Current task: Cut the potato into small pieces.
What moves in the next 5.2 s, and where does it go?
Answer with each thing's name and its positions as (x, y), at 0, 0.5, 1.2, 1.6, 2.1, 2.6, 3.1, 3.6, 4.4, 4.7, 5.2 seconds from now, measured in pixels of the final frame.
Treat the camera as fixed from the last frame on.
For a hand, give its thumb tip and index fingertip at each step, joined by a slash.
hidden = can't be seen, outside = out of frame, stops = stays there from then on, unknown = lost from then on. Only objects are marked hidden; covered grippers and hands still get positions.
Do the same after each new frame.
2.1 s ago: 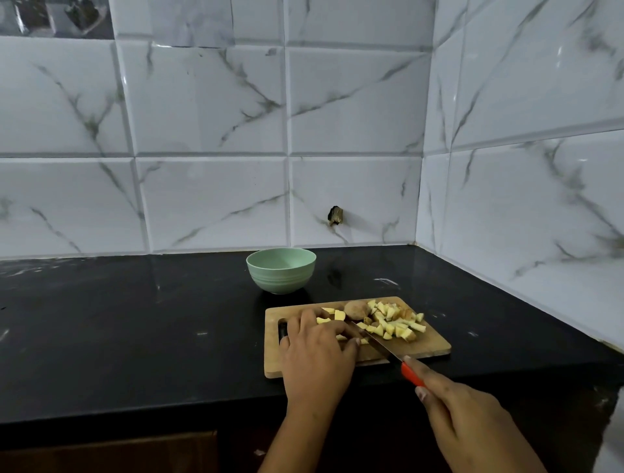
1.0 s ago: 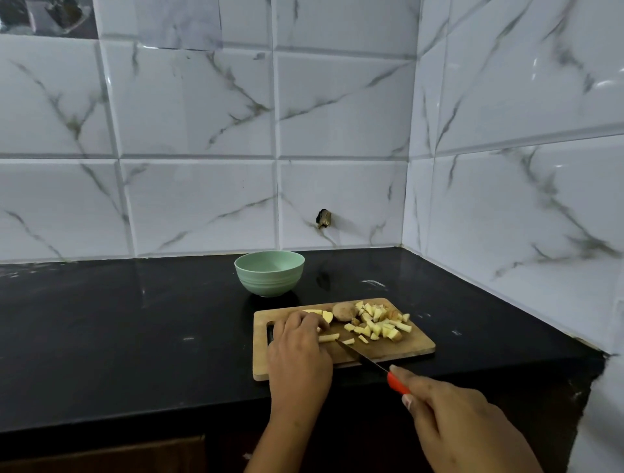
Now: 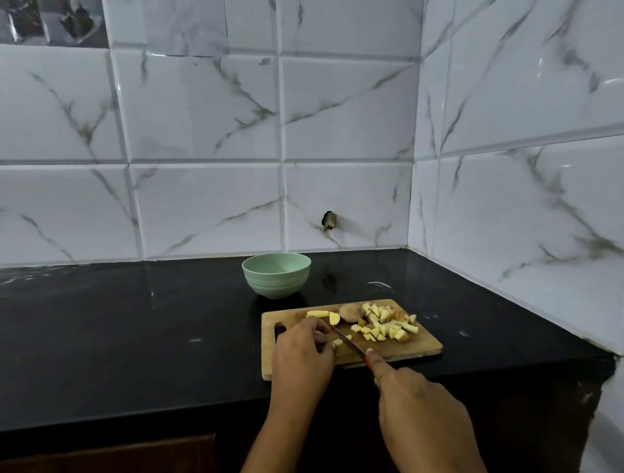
red-handled knife: (358, 351) (355, 355) (387, 337) (373, 360) (384, 346) (357, 352) (348, 349) (331, 332) (362, 364) (379, 353) (361, 357)
potato slice: (319, 322) (319, 322) (318, 322) (318, 322) (333, 338) (331, 339) (330, 339) (331, 339) (330, 338) (334, 340) (337, 344)
left hand: (334, 336)/(333, 323) (327, 337)/(323, 322) (335, 335)/(329, 323) (306, 316)/(326, 301) (328, 333)/(335, 326) (336, 342)/(333, 322) (338, 341)/(331, 325) (336, 341)/(333, 332) (325, 329)/(327, 316) (328, 327)/(338, 313) (342, 337)/(332, 340)
right hand: (378, 393)/(363, 335) (370, 400)/(356, 344) (407, 364)/(390, 315) (394, 359)/(374, 338) (400, 352)/(392, 318) (370, 366)/(363, 328) (361, 382)/(351, 335) (349, 360)/(332, 323) (376, 369)/(363, 348) (391, 363)/(384, 325) (366, 375)/(357, 350)

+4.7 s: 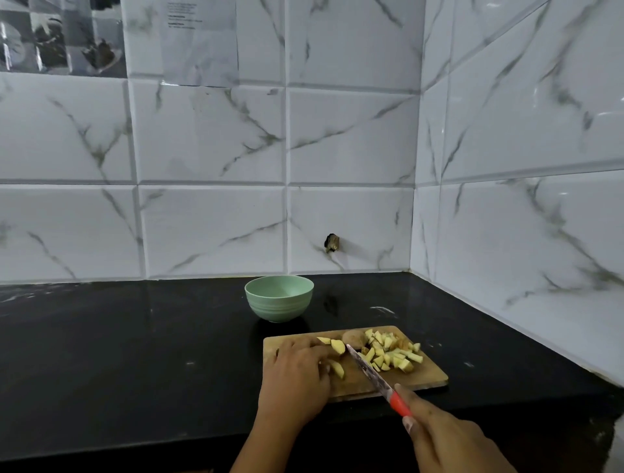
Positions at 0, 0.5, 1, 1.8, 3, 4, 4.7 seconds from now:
red-handled knife: (383, 385) (365, 389) (358, 389) (357, 383) (359, 371) (362, 380) (395, 373)
left hand: (330, 356)/(341, 341) (345, 366)/(335, 370) (335, 371)/(333, 371) (336, 369)/(331, 371) (326, 357)/(328, 356) (337, 368)/(331, 354) (330, 337)/(345, 329)
right hand: (396, 397)/(388, 355) (370, 409)/(361, 381) (365, 422)/(359, 383) (377, 420)/(359, 360) (375, 376)/(364, 341) (381, 386)/(371, 346) (413, 382)/(404, 348)

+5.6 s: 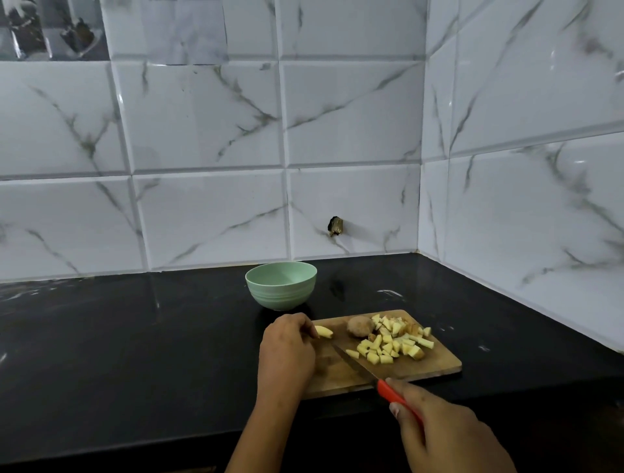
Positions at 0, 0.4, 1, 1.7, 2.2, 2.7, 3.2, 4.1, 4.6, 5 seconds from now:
red-handled knife: (371, 377) (370, 357) (356, 363) (347, 367) (336, 358) (341, 373) (356, 357) (381, 327) (392, 344) (384, 356)
potato wedge: (324, 332) (327, 356) (329, 352) (328, 353) (329, 355) (320, 345) (330, 346) (350, 346) (344, 349) (353, 356)
left hand: (299, 330)/(316, 327) (307, 355)/(327, 349) (331, 354)/(332, 334) (331, 352)/(330, 335) (330, 353)/(330, 337) (322, 340)/(318, 315) (346, 355)/(337, 339) (359, 346)/(349, 308) (344, 349)/(361, 320) (345, 353)/(359, 341)
right hand: (389, 375)/(382, 336) (382, 361)/(376, 338) (361, 391)/(363, 354) (352, 408)/(355, 361) (349, 419)/(339, 351) (339, 450)/(341, 370) (370, 373)/(361, 359) (396, 350)/(383, 341) (408, 371)/(396, 356) (398, 369)/(389, 345)

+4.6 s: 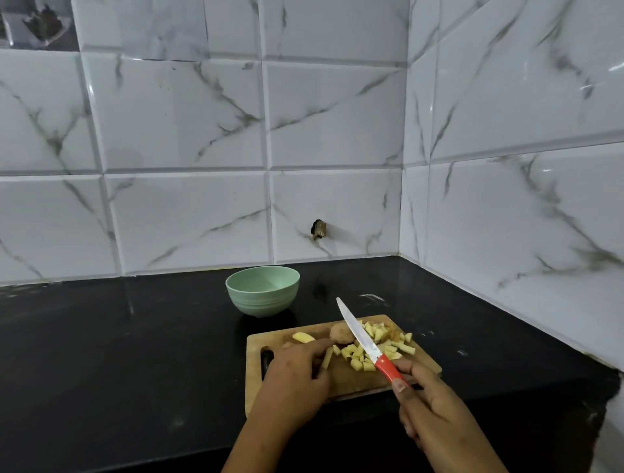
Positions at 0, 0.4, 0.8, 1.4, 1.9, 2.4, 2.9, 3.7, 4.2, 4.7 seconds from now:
red-handled knife: (374, 353) (367, 366) (358, 379) (347, 382) (350, 362) (352, 386) (345, 372) (345, 376) (334, 382) (351, 370)
left hand: (327, 358)/(344, 328) (327, 362)/(341, 350) (328, 358)/(339, 350) (325, 369)/(313, 349) (326, 364)/(311, 348) (303, 348)/(292, 330) (323, 359)/(319, 353) (318, 366)/(314, 359) (317, 364)/(305, 363) (320, 360)/(300, 343)
right hand: (390, 380)/(378, 365) (380, 379)/(372, 354) (371, 392)/(359, 355) (359, 416)/(351, 364) (361, 397)/(351, 345) (365, 400)/(356, 359) (359, 381)/(351, 345) (360, 398)/(348, 358) (341, 425)/(338, 369) (368, 375)/(359, 371)

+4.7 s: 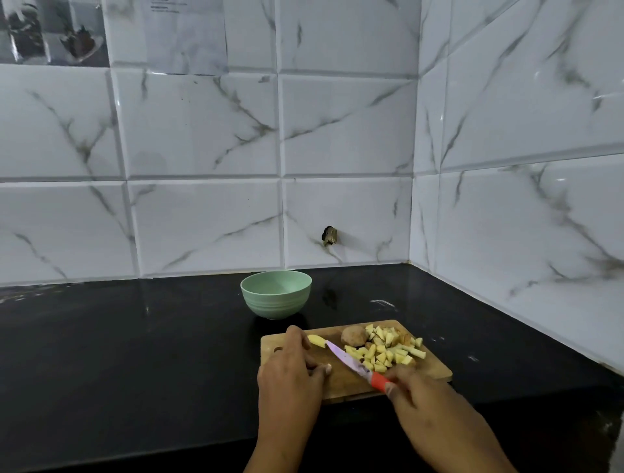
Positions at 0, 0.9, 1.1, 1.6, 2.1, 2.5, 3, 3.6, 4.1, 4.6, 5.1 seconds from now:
red-handled knife: (363, 371) (386, 362) (381, 365) (401, 365) (346, 364) (346, 360) (341, 368) (331, 355) (344, 381) (373, 383) (355, 379)
long potato slice: (317, 340) (323, 342) (327, 346) (324, 352) (322, 350) (323, 353) (323, 358) (326, 359) (320, 351) (335, 363) (332, 369)
left hand: (332, 360)/(314, 343) (313, 334)/(320, 327) (320, 342)/(320, 335) (324, 349)/(341, 336) (328, 348)/(320, 325) (336, 353)/(325, 336) (325, 353)/(321, 341) (327, 351)/(324, 346) (311, 342)/(308, 332) (337, 354)/(328, 347) (327, 368)/(329, 366)
right hand: (380, 375)/(370, 372) (404, 353)/(394, 346) (399, 362)/(388, 355) (422, 371)/(406, 366) (355, 389)/(346, 338) (355, 391)/(348, 339) (351, 397)/(340, 344) (351, 391)/(333, 342) (357, 429)/(351, 375) (387, 391)/(380, 363) (365, 428)/(361, 370)

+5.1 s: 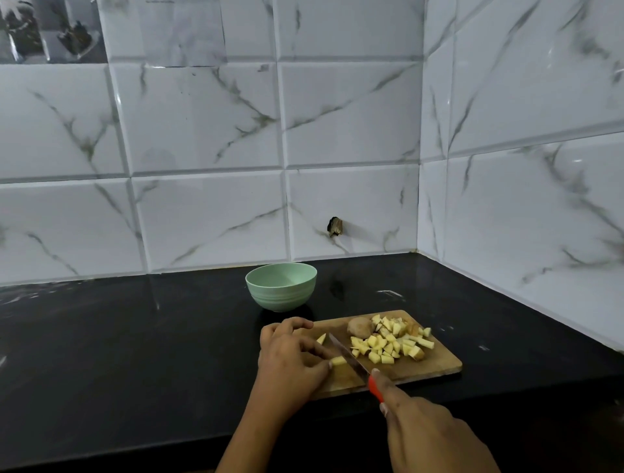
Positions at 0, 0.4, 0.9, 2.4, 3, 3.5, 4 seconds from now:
red-handled knife: (362, 371) (349, 372) (359, 371) (328, 361) (395, 338) (435, 342) (368, 374)
unpeeled potato chunk: (361, 327) (361, 327) (361, 327) (361, 327) (361, 327) (367, 323) (309, 306)
left hand: (333, 359)/(335, 357) (334, 356)/(332, 353) (318, 343)/(322, 314) (320, 357)/(312, 345) (324, 335)/(337, 328) (371, 329)/(382, 314) (319, 297)/(312, 284)
right hand: (372, 420)/(367, 361) (362, 432)/(351, 359) (376, 398)/(374, 363) (343, 410)/(329, 348) (412, 343)/(399, 307) (455, 352)/(452, 313) (372, 367)/(374, 339)

